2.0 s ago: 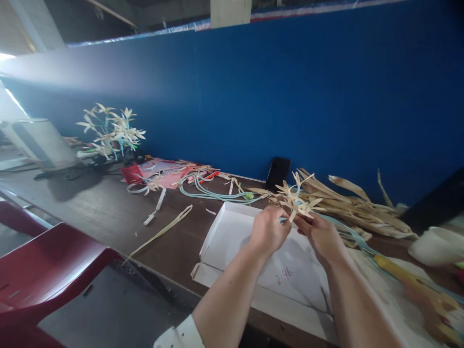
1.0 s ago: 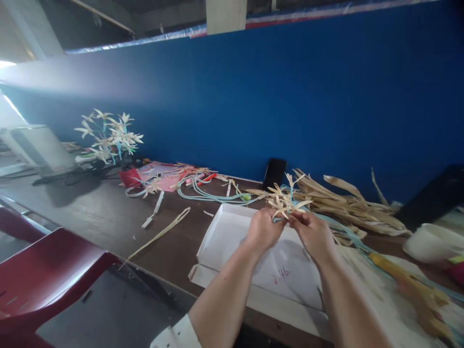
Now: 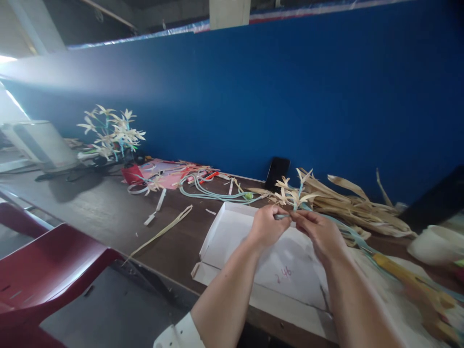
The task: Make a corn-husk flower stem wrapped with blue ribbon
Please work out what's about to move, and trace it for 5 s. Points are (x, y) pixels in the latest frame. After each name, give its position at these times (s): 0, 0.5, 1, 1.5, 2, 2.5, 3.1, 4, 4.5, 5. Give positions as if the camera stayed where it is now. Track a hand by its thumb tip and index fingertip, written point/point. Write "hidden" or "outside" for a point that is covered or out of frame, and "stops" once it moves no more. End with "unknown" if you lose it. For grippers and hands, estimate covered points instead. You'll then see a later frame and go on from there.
right hand: (291, 212)/(289, 213) (292, 214)/(291, 216) (293, 212)/(296, 218) (295, 208)/(295, 211) (293, 210)/(290, 209) (293, 212)/(290, 212) (295, 209)/(294, 205) (294, 210)/(297, 208) stops

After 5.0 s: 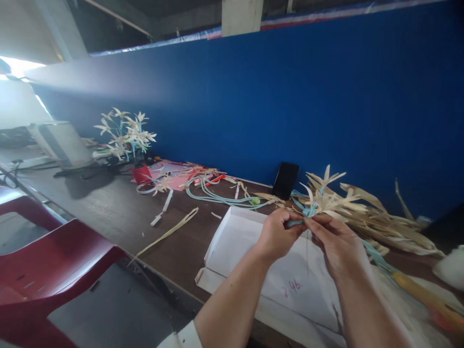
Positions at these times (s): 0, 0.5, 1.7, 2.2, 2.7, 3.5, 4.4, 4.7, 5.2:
corn-husk flower stem: (317, 203) (313, 200) (308, 200) (307, 201) (311, 199) (307, 199) (313, 207) (310, 207) (307, 207)
light blue ribbon strip: (294, 223) (296, 238) (290, 237) (295, 239) (296, 224) (291, 225) (302, 245) (297, 242) (297, 230)
left hand: (308, 225)/(303, 223) (305, 223)/(299, 223) (303, 222)/(301, 219) (301, 222)/(297, 221) (307, 225)/(304, 221) (297, 222)/(301, 223) (309, 225)/(303, 230) (306, 225)/(300, 230) (311, 233)/(306, 230)

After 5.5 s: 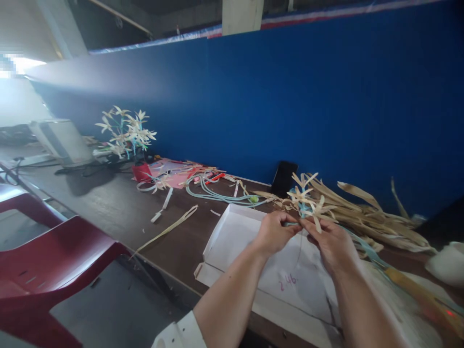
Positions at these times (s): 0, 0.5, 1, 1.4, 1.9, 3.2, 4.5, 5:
light blue ribbon strip: (291, 225) (291, 237) (293, 234) (290, 233) (290, 225) (294, 240) (288, 234) (293, 230)
left hand: (303, 226)/(300, 225) (298, 221)/(293, 222) (300, 223)/(296, 224) (296, 221)/(294, 225) (298, 225)/(296, 227) (301, 223)/(296, 223) (296, 219)/(292, 223) (300, 218)/(296, 222)

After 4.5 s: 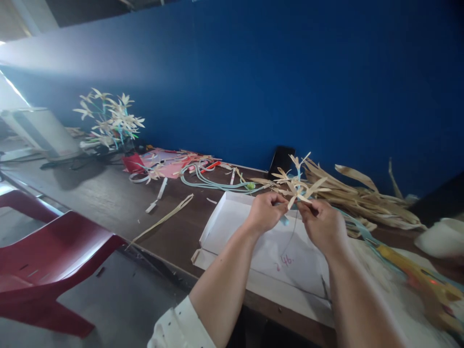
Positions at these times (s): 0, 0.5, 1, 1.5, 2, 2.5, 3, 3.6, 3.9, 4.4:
corn-husk flower stem: (297, 188) (305, 182) (306, 182) (299, 184) (295, 183) (295, 183) (303, 183) (299, 181) (304, 176) (309, 164)
light blue ribbon strip: (284, 218) (289, 214) (289, 216) (282, 224) (284, 221) (283, 220) (284, 223) (284, 221) (286, 220) (293, 209)
left hand: (292, 204)/(288, 208) (296, 202)/(291, 206) (296, 201)/(292, 205) (296, 202)/(293, 205) (292, 199)/(287, 203) (292, 198)/(287, 201) (294, 199)/(291, 204) (293, 200)/(289, 205) (295, 200)/(292, 201) (294, 187)/(295, 186)
right hand: (299, 202)/(297, 206) (301, 197)/(298, 198) (303, 197)/(300, 197) (299, 198)/(296, 199) (297, 199)/(294, 199) (294, 201)/(295, 199) (297, 197)/(295, 197) (296, 197)/(297, 199) (297, 194)/(300, 196) (300, 180)/(300, 182)

